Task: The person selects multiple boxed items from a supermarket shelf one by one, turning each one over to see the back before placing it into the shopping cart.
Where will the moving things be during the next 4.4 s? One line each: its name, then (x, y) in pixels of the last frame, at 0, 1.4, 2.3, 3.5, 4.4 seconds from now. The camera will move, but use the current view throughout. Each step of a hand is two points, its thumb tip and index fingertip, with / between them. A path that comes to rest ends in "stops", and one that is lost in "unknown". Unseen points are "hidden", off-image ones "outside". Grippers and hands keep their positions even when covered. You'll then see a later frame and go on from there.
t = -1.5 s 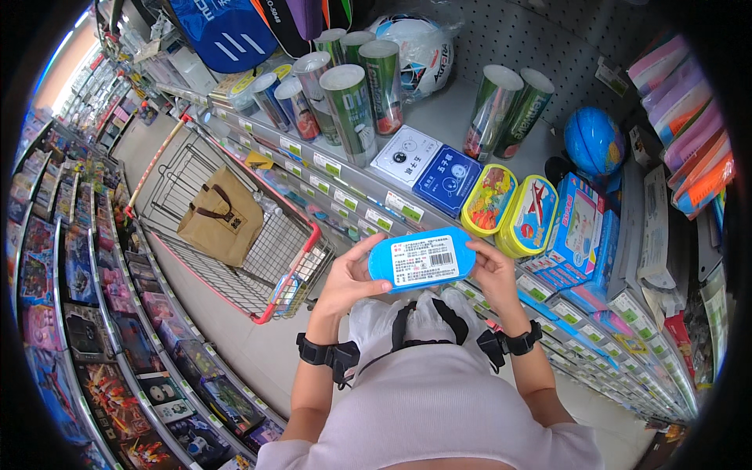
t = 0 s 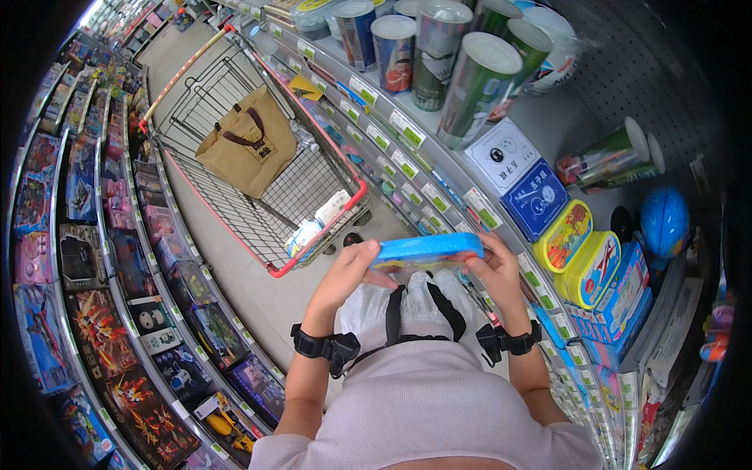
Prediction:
blue oval game box: (428, 250) (321, 226) (306, 246) stops
left hand: (380, 252)/(393, 248) (300, 242)/(304, 243) (313, 245)/(313, 244) (440, 222)/(443, 214) (537, 247)/(534, 226)
right hand: (468, 263)/(469, 237) (339, 216)/(336, 208) (329, 247)/(326, 237) (502, 250)/(505, 227) (518, 294)/(548, 258)

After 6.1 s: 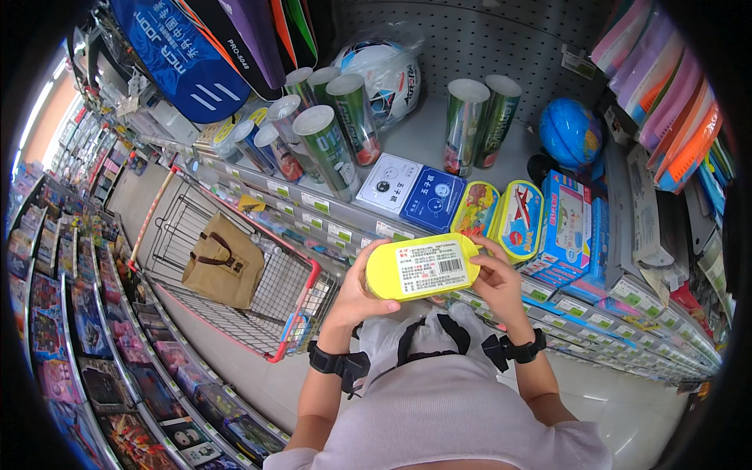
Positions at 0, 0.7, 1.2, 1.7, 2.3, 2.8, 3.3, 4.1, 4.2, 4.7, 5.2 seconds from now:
yellow oval box with animal picture: (423, 266) (422, 275) (427, 275) (430, 269) (431, 270) (431, 271) (431, 273) (418, 278) (414, 275) (368, 279) (285, 273)
left hand: (402, 306)/(387, 241) (397, 322)/(383, 252) (400, 319)/(393, 257) (366, 269)/(405, 270) (369, 261)/(405, 278) (369, 261)/(403, 280) (384, 272)/(388, 258) (365, 271)/(388, 286) (356, 269)/(386, 289) (321, 282)/(351, 295) (256, 292)/(285, 290)
right hand: (469, 278)/(468, 259) (470, 282)/(473, 253) (474, 277)/(476, 250) (474, 272)/(478, 249) (474, 267)/(478, 245) (473, 269)/(477, 246) (473, 269)/(477, 246) (462, 284)/(460, 264) (460, 278)/(461, 272) (410, 268)/(421, 274) (327, 265)/(324, 250)

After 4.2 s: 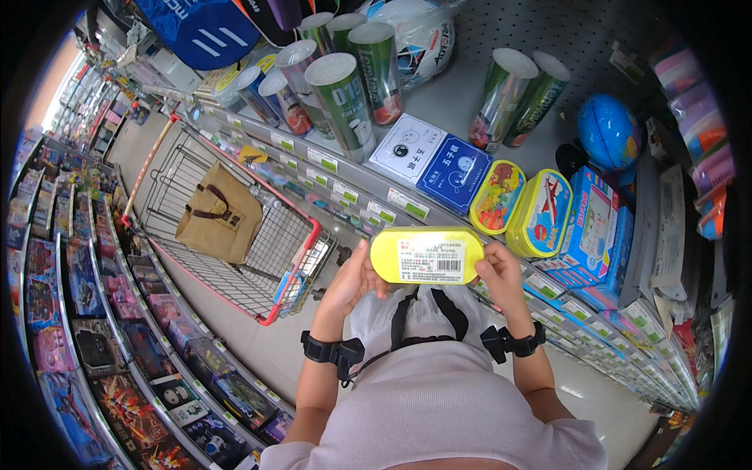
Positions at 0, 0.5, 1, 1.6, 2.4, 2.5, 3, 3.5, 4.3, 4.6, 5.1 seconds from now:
yellow oval box with animal picture: (427, 256) (375, 253) (284, 237) (256, 252) (300, 293) (297, 290) (286, 291) stops
yellow oval box with airplane picture: (546, 211) (546, 211) (546, 211) (546, 211) (546, 211) (546, 211) (546, 211) (546, 211) (547, 213) (538, 215) (449, 223)
left hand: (362, 241)/(393, 265) (322, 250)/(353, 267) (251, 255)/(282, 253) (251, 271)/(253, 264) (294, 294)/(297, 292) (291, 293)/(295, 292) (296, 264)/(300, 261) (424, 230)/(429, 222) (524, 234)/(512, 217) (508, 229)/(509, 219) (424, 238)/(423, 206)
right hand: (475, 264)/(476, 257) (422, 245)/(433, 253) (330, 231)/(327, 213) (275, 235)/(273, 226) (318, 285)/(318, 281) (311, 282)/(312, 278) (311, 234)/(309, 231) (456, 247)/(450, 228) (492, 275)/(486, 260) (498, 272)/(493, 259) (476, 260)/(470, 236)

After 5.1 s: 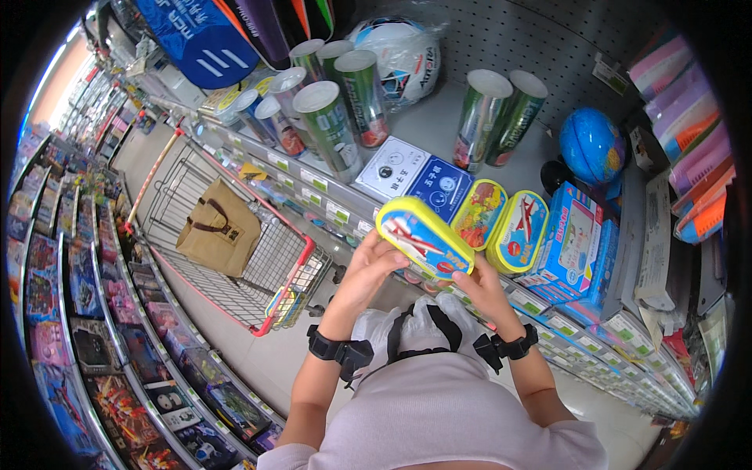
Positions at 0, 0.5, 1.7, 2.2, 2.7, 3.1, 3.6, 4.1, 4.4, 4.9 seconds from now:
yellow oval box with airplane picture: (424, 240) (392, 268) (406, 279) (403, 280) (330, 286) (282, 284) (282, 286) (303, 309) (291, 301) (280, 305)
left hand: (402, 254)/(403, 224) (364, 298)/(360, 239) (377, 271)/(384, 259) (377, 278)/(394, 276) (305, 296)/(311, 291) (267, 300)/(266, 294) (261, 302)/(261, 298) (298, 317)/(292, 307) (283, 302)/(276, 296) (330, 289)/(332, 283)
right hand: (455, 275)/(450, 253) (438, 276)/(430, 257) (453, 272)/(455, 241) (443, 274)/(443, 246) (361, 268)/(360, 259) (290, 267)/(287, 254) (295, 271)/(290, 265) (308, 294)/(306, 291) (294, 276)/(294, 274) (362, 257)/(358, 247)

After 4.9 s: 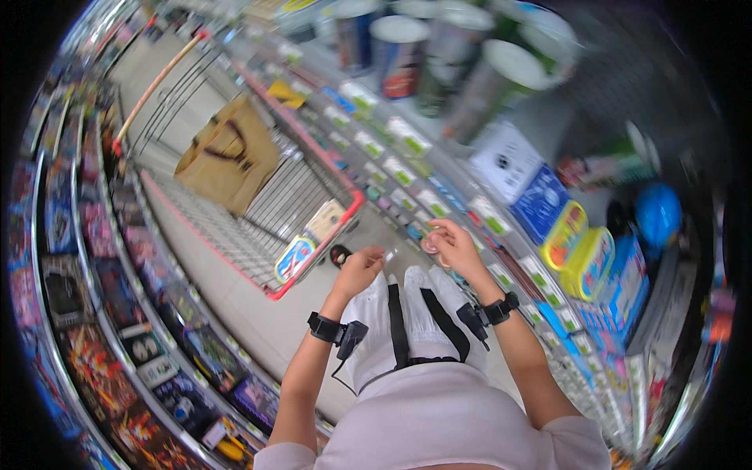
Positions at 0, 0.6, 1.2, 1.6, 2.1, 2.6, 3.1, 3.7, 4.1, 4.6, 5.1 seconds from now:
yellow oval box with airplane picture: (593, 263) (593, 263) (592, 262) (585, 263) (559, 278) (528, 295) (433, 276) (330, 225) (309, 218) (307, 260) (290, 256)
left hand: (380, 261)/(381, 253) (553, 289)/(553, 265) (568, 276)/(555, 267) (557, 278)/(552, 276) (539, 321)/(538, 293) (489, 271)/(490, 255) (386, 285)/(380, 247) (286, 239)/(299, 232) (267, 248)/(264, 237) (293, 279)/(291, 273) (297, 257)/(300, 253)
right hand: (434, 238)/(429, 224) (554, 296)/(580, 274) (558, 305)/(570, 285) (557, 312)/(570, 290) (563, 314)/(579, 284) (549, 317)/(560, 284) (491, 285)/(480, 248) (373, 199)/(362, 198) (332, 205)/(326, 188) (318, 245)/(310, 235) (323, 243)/(319, 236)

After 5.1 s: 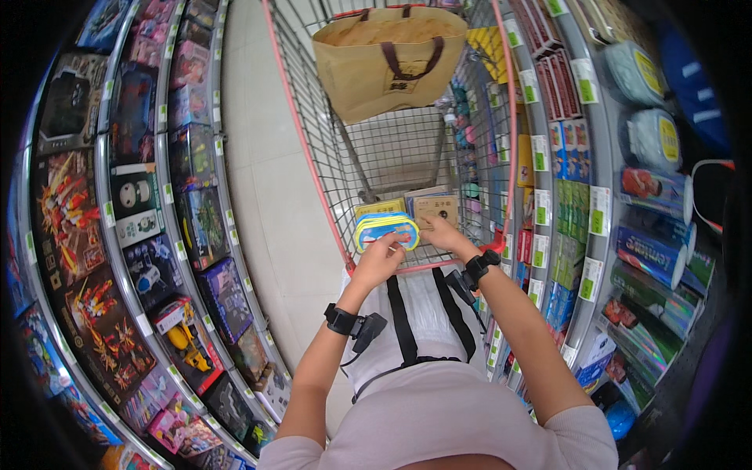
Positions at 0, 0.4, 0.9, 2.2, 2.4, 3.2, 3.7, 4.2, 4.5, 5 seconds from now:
yellow oval box with airplane picture: (569, 414) (569, 414) (569, 414) (557, 420) (545, 429) (530, 429) (524, 401) (473, 299) (426, 222) (393, 237)
left hand: (403, 250)/(404, 242) (463, 290)/(463, 277) (547, 389)/(550, 380) (529, 420)/(547, 402) (532, 420)/(549, 393) (523, 398)/(509, 397) (495, 361)/(491, 362) (424, 279)/(426, 270) (366, 234)/(364, 221) (385, 241)/(384, 232)
right hand: (421, 233)/(419, 219) (492, 287)/(498, 267) (528, 396)/(531, 385) (533, 421)/(537, 410) (531, 425)/(536, 415) (536, 419)/(541, 407) (543, 392)/(544, 377) (503, 293)/(509, 271) (446, 219)/(450, 202) (417, 236)/(417, 225)

